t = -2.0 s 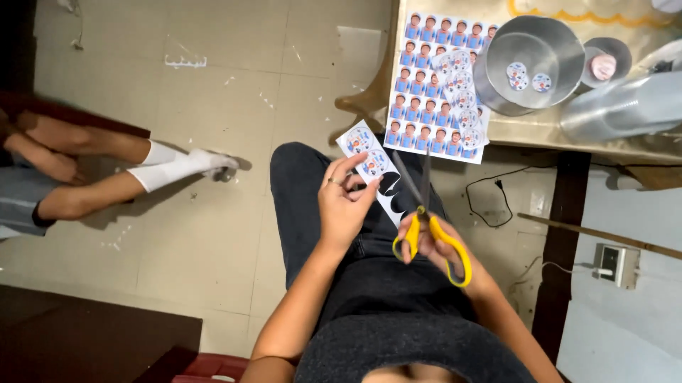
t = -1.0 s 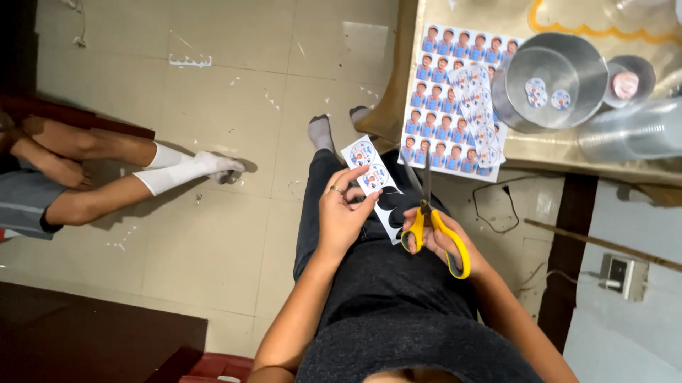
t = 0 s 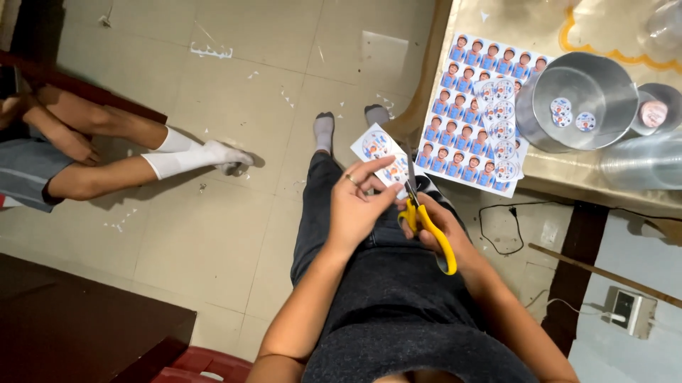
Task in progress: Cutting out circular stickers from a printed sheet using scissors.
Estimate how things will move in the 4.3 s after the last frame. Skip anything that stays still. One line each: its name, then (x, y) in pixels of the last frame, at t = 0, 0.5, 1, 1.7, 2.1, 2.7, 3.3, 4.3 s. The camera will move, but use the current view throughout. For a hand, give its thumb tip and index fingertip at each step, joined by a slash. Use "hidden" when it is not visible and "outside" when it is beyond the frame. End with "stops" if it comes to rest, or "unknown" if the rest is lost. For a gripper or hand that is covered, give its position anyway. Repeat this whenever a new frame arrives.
yellow-handled scissors: (417, 206) (418, 206) (417, 204) (415, 204) (409, 198) (407, 199) (408, 198) (404, 194)
left hand: (398, 188)/(391, 159) (404, 195)/(391, 172) (401, 191)/(396, 176) (400, 192)/(397, 181) (392, 187)/(390, 174) (394, 188)/(389, 177) (391, 190)/(387, 177) (382, 190)/(379, 175)
right hand: (421, 239)/(397, 206) (423, 241)/(400, 208) (419, 237)/(399, 210) (419, 241)/(397, 209) (411, 234)/(389, 200) (410, 237)/(388, 198) (408, 235)/(392, 206) (403, 234)/(389, 203)

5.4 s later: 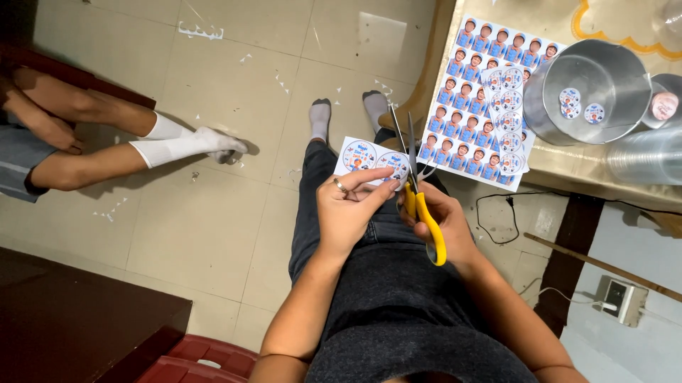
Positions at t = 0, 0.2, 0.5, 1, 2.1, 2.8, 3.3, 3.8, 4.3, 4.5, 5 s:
yellow-handled scissors: (416, 188) (417, 189) (418, 189) (419, 190) (422, 186) (425, 187) (428, 189) (431, 191) (430, 192) (433, 192) (442, 191)
paper strip of round stickers: (391, 167) (390, 167) (392, 168) (391, 169) (398, 163) (399, 164) (404, 165) (403, 168) (404, 170) stops
left hand: (392, 186)/(390, 169) (388, 184)/(387, 170) (388, 185)/(390, 170) (387, 187)/(387, 172) (398, 178)/(395, 160) (399, 180)/(397, 161) (403, 183)/(402, 163) (402, 185)/(401, 164) (403, 187)/(402, 166) (403, 189)/(402, 168) (404, 197)/(403, 174)
right hand: (419, 232)/(400, 200) (422, 231)/(403, 198) (429, 230)/(402, 194) (429, 233)/(404, 196) (429, 230)/(406, 194) (432, 228)/(408, 190) (437, 233)/(410, 201) (439, 234)/(413, 199) (437, 237)/(414, 200) (439, 238)/(417, 200) (449, 237)/(423, 199)

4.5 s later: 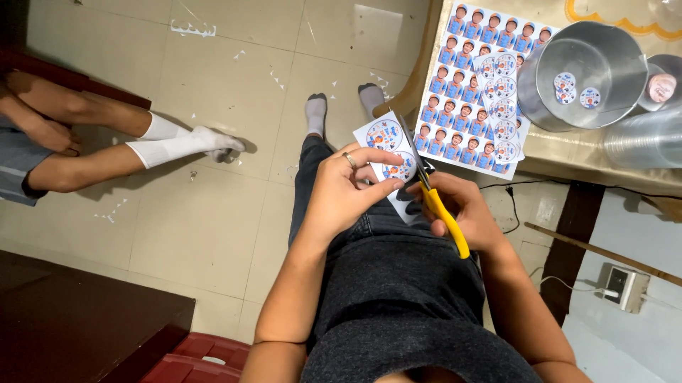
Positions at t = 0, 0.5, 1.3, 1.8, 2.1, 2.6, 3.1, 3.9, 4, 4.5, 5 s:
yellow-handled scissors: (428, 186) (438, 184) (443, 174) (412, 188) (412, 187) (412, 185) (414, 186) (420, 188) (420, 189) (423, 188) (426, 190)
paper strip of round stickers: (399, 166) (401, 169) (376, 143) (383, 149) (386, 157) (386, 155) (388, 158) (394, 160) (394, 160) (396, 163) (396, 168)
left hand: (397, 183)/(397, 162) (399, 191)/(398, 168) (375, 156)/(376, 131) (388, 162)/(382, 138) (395, 164)/(385, 147) (397, 164)/(388, 147) (399, 165)/(389, 151) (402, 169)/(395, 153) (402, 169)/(395, 153) (406, 173)/(397, 157) (404, 176)/(399, 160)
right hand: (435, 232)/(413, 194) (445, 231)/(419, 192) (438, 209)/(420, 173) (413, 232)/(392, 188) (409, 232)/(394, 184) (406, 230)/(394, 185) (408, 230)/(395, 188) (418, 233)/(402, 186) (417, 232)/(402, 185) (422, 234)/(406, 187) (429, 235)/(415, 195)

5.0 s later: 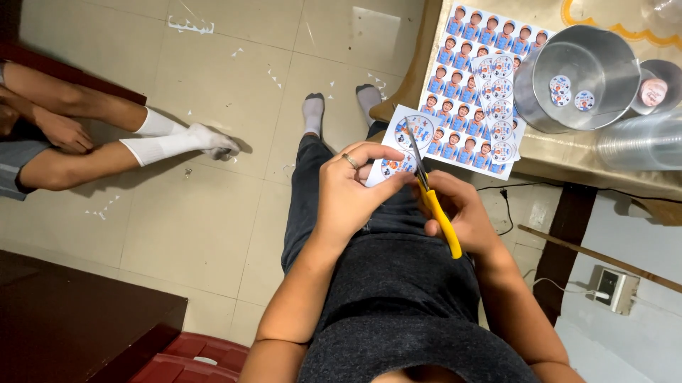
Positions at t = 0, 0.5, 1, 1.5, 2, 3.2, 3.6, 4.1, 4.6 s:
yellow-handled scissors: (426, 187) (428, 189) (426, 186) (424, 167) (414, 174) (426, 180) (430, 180) (435, 181) (437, 184)
paper strip of round stickers: (397, 165) (397, 166) (398, 162) (403, 136) (395, 142) (400, 151) (401, 151) stops
left hand: (405, 173)/(400, 157) (401, 177)/(399, 160) (404, 178)/(401, 158) (416, 175)/(416, 159) (402, 154)/(401, 169) (407, 162)/(409, 163) (408, 164)/(411, 160) (411, 168)/(414, 163) (413, 171)/(415, 167)
right hand: (430, 232)/(415, 193) (433, 232)/(415, 196) (427, 229)/(410, 188) (414, 208)/(407, 166) (405, 216)/(400, 184) (422, 227)/(406, 175) (431, 227)/(411, 175) (443, 227)/(418, 177) (448, 233)/(417, 184)

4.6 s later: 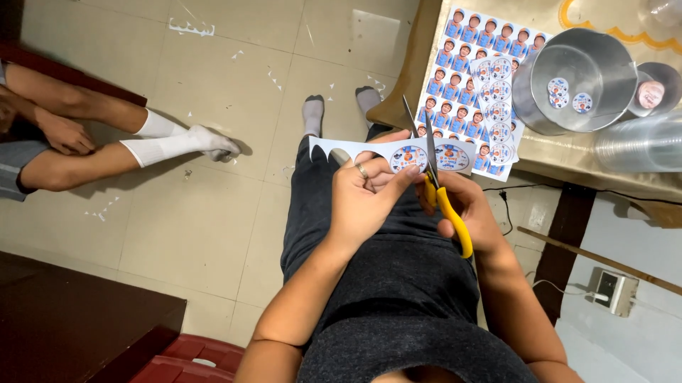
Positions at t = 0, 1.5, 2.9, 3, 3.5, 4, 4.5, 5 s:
left hand: (413, 172)/(416, 169) (413, 166)/(412, 151) (413, 168)/(413, 165) (416, 169)/(412, 169) (412, 172)/(399, 186) (410, 174)/(403, 182) (410, 160)/(412, 149) (413, 163)/(419, 155)
right hand: (448, 234)/(417, 186) (446, 237)/(416, 197) (444, 238)/(421, 202) (445, 240)/(422, 206) (446, 239)/(418, 198) (439, 240)/(414, 191) (430, 225)/(411, 182) (436, 229)/(433, 166)

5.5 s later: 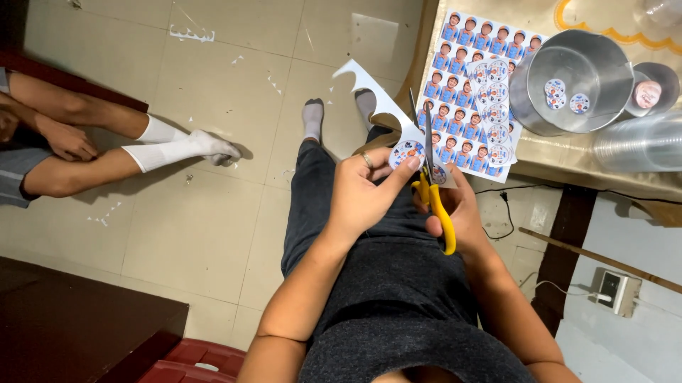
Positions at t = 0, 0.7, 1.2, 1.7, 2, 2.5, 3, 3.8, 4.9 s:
paper strip of round stickers: (406, 146) (408, 144) (409, 145) (405, 139) (407, 143) (410, 145) (411, 148) (410, 150) (430, 136)
left hand: (414, 162)/(416, 162) (412, 163)/(412, 162) (411, 164)/(406, 170) (404, 152)/(407, 141) (404, 148)/(409, 149) (410, 155)/(415, 144) (409, 158)/(416, 150) (408, 160)/(411, 155) (404, 158)/(385, 152)
right hand: (436, 230)/(424, 164) (438, 231)/(424, 167) (446, 231)/(426, 183) (430, 230)/(419, 172) (429, 230)/(417, 171) (442, 229)/(431, 186) (443, 230)/(439, 190) (446, 230)/(444, 188) (446, 222)/(451, 187)

